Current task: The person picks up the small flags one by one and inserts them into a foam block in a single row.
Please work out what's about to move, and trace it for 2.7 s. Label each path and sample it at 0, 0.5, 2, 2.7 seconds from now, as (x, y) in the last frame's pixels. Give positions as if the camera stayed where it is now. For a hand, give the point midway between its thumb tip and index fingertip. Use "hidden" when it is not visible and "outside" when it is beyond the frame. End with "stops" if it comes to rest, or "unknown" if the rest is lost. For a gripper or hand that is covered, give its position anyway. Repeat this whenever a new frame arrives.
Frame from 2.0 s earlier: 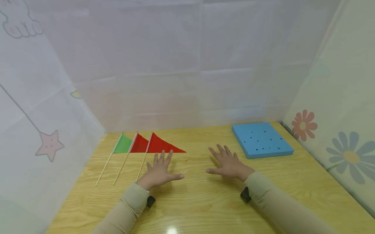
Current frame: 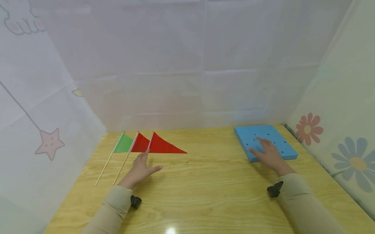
left hand: (158, 158) (154, 159) (145, 160) (144, 163)
right hand: (257, 144) (273, 143) (299, 148) (295, 150)

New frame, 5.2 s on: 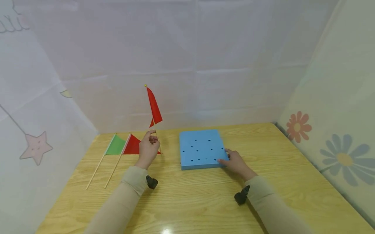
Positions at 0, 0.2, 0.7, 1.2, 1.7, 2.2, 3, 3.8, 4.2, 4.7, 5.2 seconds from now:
small red flag: (155, 113) (160, 111) (174, 111) (177, 114) (180, 117) (183, 117) (183, 114) stops
left hand: (161, 136) (167, 134) (180, 133) (183, 134) (184, 138) (185, 138) (172, 143) (143, 147) (131, 152) (116, 157) (112, 162)

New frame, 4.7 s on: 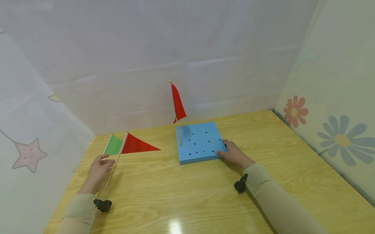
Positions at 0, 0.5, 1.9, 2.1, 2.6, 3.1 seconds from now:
small red flag: (132, 146) (132, 146) (131, 146) (131, 146) (136, 144) (138, 140)
left hand: (114, 158) (111, 162) (114, 167) (116, 164) (127, 165) (138, 163)

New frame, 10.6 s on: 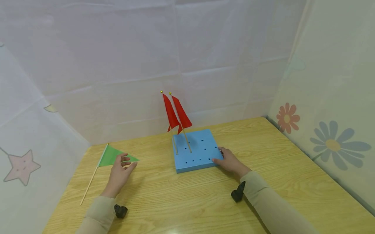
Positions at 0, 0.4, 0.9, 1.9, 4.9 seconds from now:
small green flag: (109, 157) (109, 157) (109, 157) (109, 157) (104, 149)
left hand: (135, 159) (126, 163) (108, 166) (86, 179) (97, 180)

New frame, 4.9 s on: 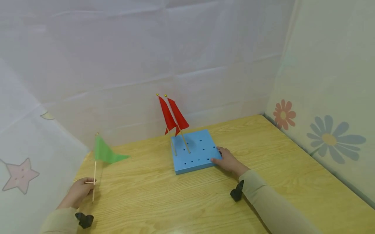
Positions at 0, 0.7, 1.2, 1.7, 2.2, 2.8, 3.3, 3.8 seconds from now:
small green flag: (102, 153) (117, 135) (123, 129) (136, 121) (146, 114) (154, 113) (158, 113) (162, 116)
left hand: (96, 185) (120, 165) (130, 161) (142, 154) (152, 148) (160, 145) (166, 143) (173, 141)

